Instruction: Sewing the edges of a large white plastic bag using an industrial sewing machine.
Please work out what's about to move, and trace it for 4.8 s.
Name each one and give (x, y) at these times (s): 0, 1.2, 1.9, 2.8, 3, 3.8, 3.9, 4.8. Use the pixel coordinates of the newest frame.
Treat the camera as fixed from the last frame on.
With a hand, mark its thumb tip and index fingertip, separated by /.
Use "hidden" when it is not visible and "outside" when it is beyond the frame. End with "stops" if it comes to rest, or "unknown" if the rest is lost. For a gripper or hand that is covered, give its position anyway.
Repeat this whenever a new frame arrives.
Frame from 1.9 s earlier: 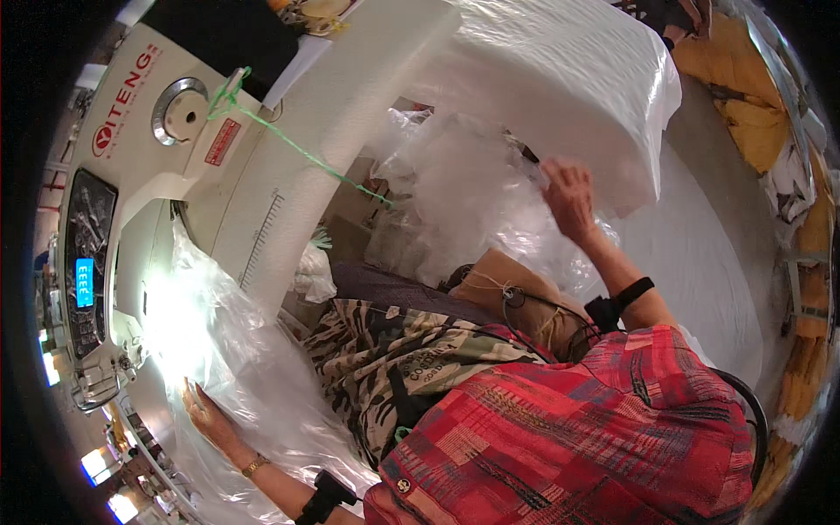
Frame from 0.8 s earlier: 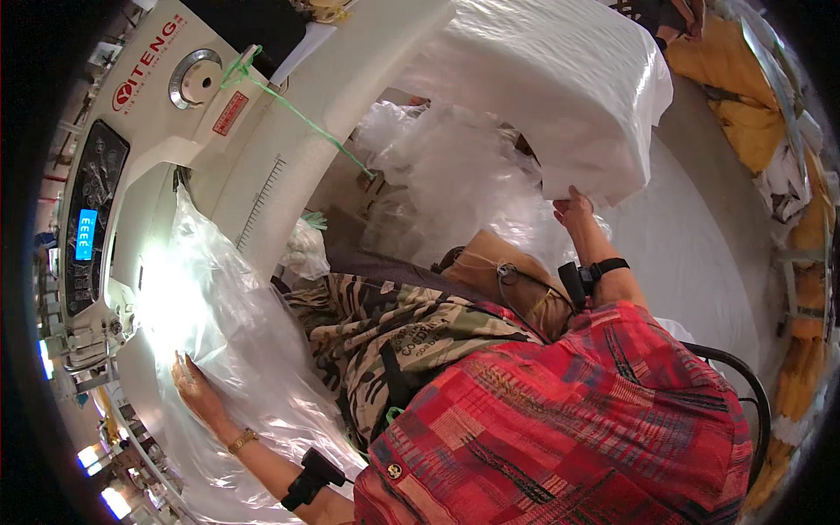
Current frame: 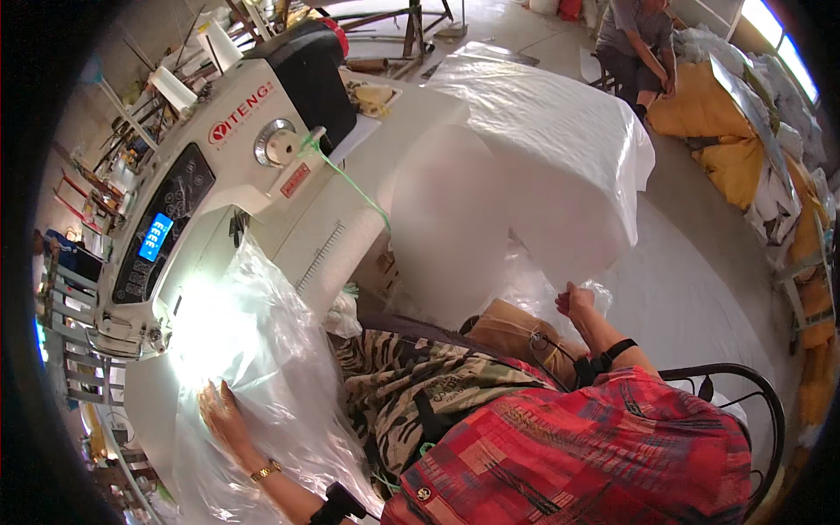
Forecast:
large white woven plastic bag: (558, 157) (563, 112) (487, 228) (192, 360) (198, 427) (253, 472) (249, 484) (258, 517)
clear plastic liner bag: (269, 387) (272, 357) (271, 337) stops
left hand: (223, 385)/(206, 381) (225, 381)/(206, 379) (374, 373)/(305, 311) (370, 458)/(329, 411) (320, 492)/(277, 471) outside outside outside
right hand: (567, 282)/(564, 290) (706, 118)/(701, 109) (453, 392)/(418, 376) (154, 275)/(153, 211) (193, 334)/(176, 282) (319, 413)/(290, 389) (326, 426)/(297, 403) (251, 435)/(225, 414)

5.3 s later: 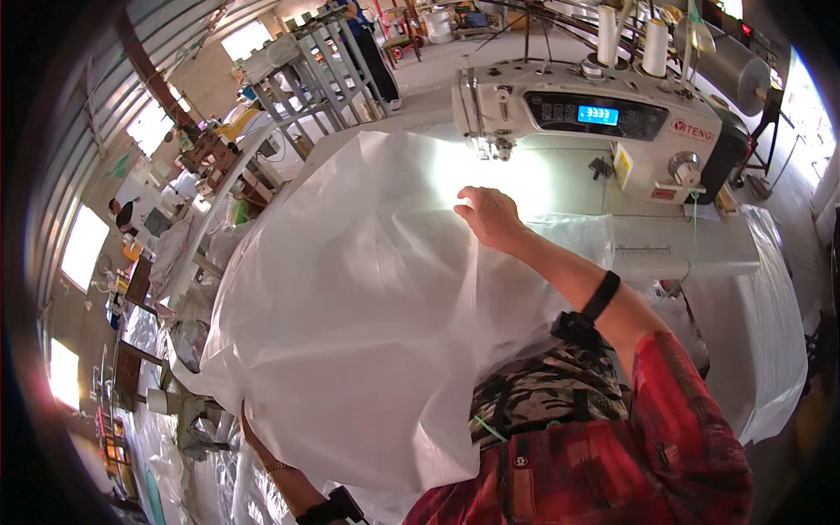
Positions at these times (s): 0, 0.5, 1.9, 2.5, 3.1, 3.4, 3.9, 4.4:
large white woven plastic bag: (354, 315) (365, 313) (448, 322) (486, 313) (481, 321) (481, 314) (459, 344) (400, 333)
clear plastic liner bag: (571, 249) (571, 249) (571, 249) (571, 249) (563, 276) (569, 271) (536, 300) (532, 301)
left hand: (247, 408)/(252, 389) (229, 429)/(226, 412) (218, 344)/(209, 315) (529, 245)/(528, 235) (538, 251)/(527, 249) (538, 241)/(532, 232) (521, 233)/(511, 221) (515, 229)/(504, 224)
right hand: (457, 209)/(463, 201) (496, 325)/(482, 302) (543, 366)/(538, 315) (598, 264)/(596, 249) (583, 231)/(589, 224) (586, 221)/(593, 221) (543, 228)/(555, 218) (535, 225)/(541, 216)

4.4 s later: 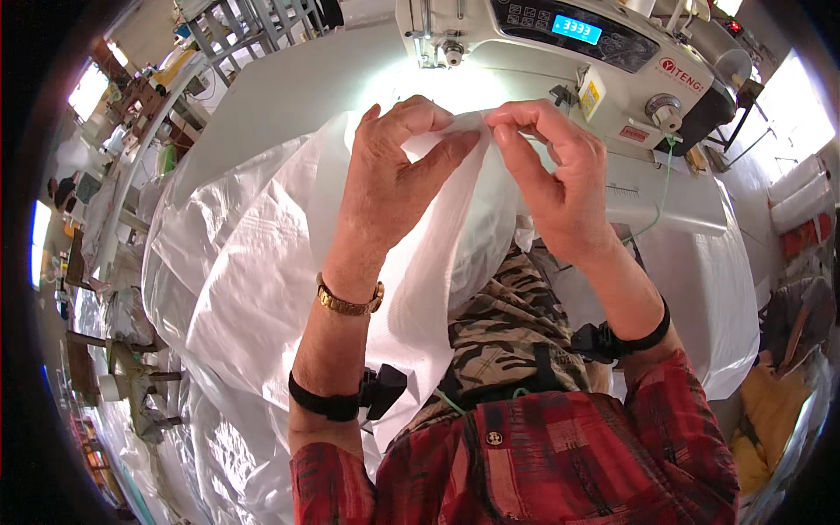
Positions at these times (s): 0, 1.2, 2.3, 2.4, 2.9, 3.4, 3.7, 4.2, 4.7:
large white woven plastic bag: (308, 282) (380, 219) (369, 268) (369, 256) (410, 286) (439, 259) (432, 263) (413, 271) (403, 277)
clear plastic liner bag: (483, 236) (136, 266) (146, 235) (167, 232) (228, 226) (262, 194) (255, 190) (237, 211) (227, 218)
left hand: (464, 142)/(450, 136) (359, 76)/(324, 84) (454, 61)/(425, 69) (447, 36)/(422, 50) (473, 120)/(463, 127) (480, 128)/(466, 137) (490, 129)/(472, 141) (487, 126)/(462, 142) (482, 118)/(470, 146)
right hand: (494, 135)/(504, 124) (577, 100)/(586, 102) (426, 206)/(430, 152) (416, 240)/(401, 227) (489, 239)/(499, 182) (503, 158)/(480, 202) (494, 157)/(497, 207) (488, 182)/(490, 162) (484, 219)/(491, 135)

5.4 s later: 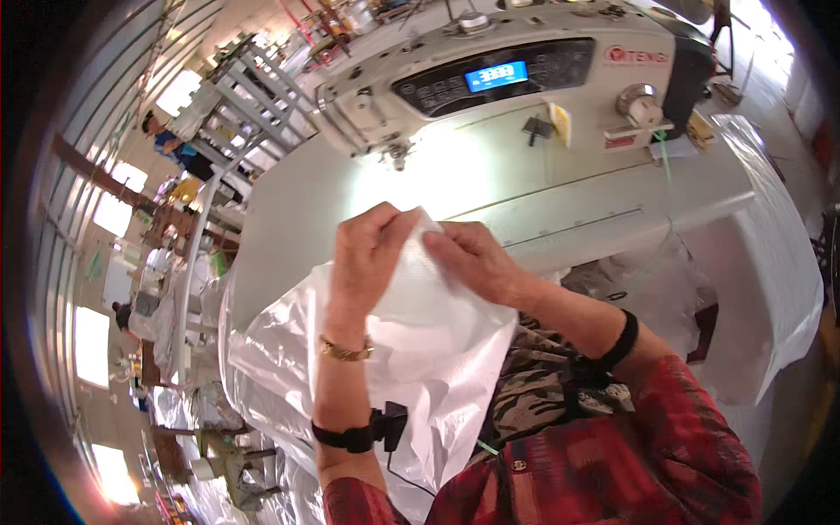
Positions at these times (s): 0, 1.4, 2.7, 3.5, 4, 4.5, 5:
large white woven plastic bag: (407, 348) (409, 324) (406, 327) (405, 319) (399, 319) (399, 338) (398, 329)
clear plastic liner bag: (269, 348) (273, 344) (261, 341) (260, 331) (260, 335) (264, 341) (260, 343)
left hand: (410, 213)/(395, 230) (417, 206)/(405, 209) (420, 232)/(413, 210) (413, 219)/(407, 202) (412, 219)/(408, 206) (413, 230)/(409, 212) (410, 222)/(406, 203)
right hand: (422, 238)/(430, 258) (436, 224)/(437, 217) (427, 214)/(432, 208) (435, 212)/(443, 207) (418, 167)/(423, 147) (421, 167)/(425, 149) (443, 176)/(429, 155)

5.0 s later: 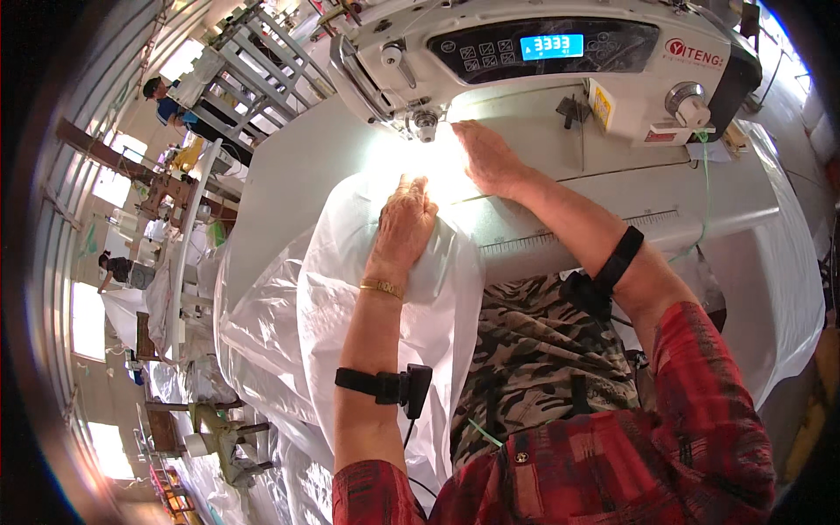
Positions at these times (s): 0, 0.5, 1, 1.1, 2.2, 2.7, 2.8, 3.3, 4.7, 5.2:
large white woven plastic bag: (407, 315) (406, 306) (404, 321) (395, 328) (373, 320) (382, 318) (382, 321) (418, 331) (368, 341) (367, 349)
clear plastic liner bag: (256, 328) (256, 317) (252, 346) (250, 347) (241, 317) (248, 303) (249, 306) (256, 308) (236, 372) (235, 374)
left hand: (427, 199)/(422, 178) (428, 192)/(425, 176) (414, 217)/(387, 191) (392, 246)/(361, 220) (353, 233)/(334, 203) unknown
right hand: (466, 151)/(452, 127) (468, 152)/(455, 128) (477, 190)/(464, 157) (498, 245)/(482, 216) (426, 311)/(430, 283) (435, 312)/(433, 289) (439, 316)/(434, 301) (555, 379)/(545, 379) (480, 446)/(480, 444) (442, 463)/(447, 455)

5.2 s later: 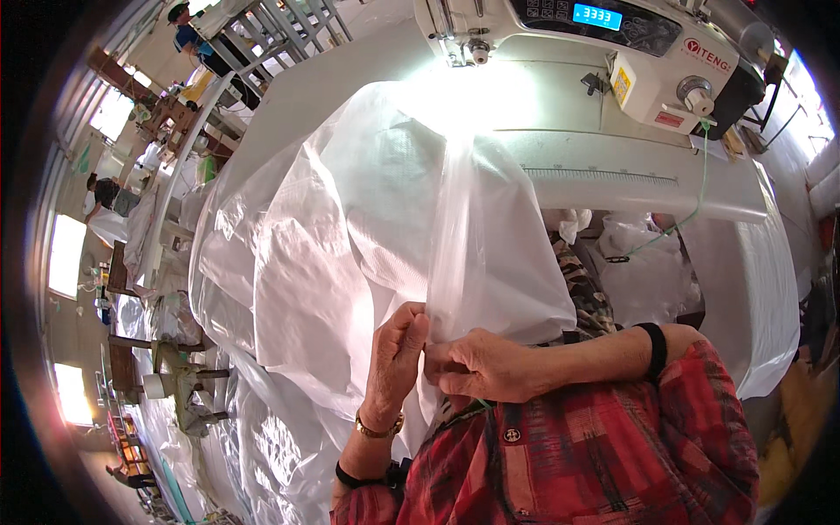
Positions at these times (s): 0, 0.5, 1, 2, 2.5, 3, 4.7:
large white woven plastic bag: (374, 249) (378, 240) (369, 254) (358, 269) (339, 220) (342, 243) (339, 231)
clear plastic liner bag: (223, 256) (219, 256) (214, 266) (229, 273) (221, 245) (217, 255) (210, 260)
left hand: (433, 316)/(434, 322) (353, 272)/(351, 279) (433, 313)/(428, 317) (443, 319)/(445, 317) (346, 270)/(344, 275) (419, 325)/(416, 323) (405, 312)/(405, 292)
right hand: (437, 387)/(441, 381) (420, 223)/(420, 202) (525, 250)/(531, 228) (461, 383)/(463, 368) (364, 270)/(354, 259) (450, 302)/(456, 298) (452, 179)/(463, 151)

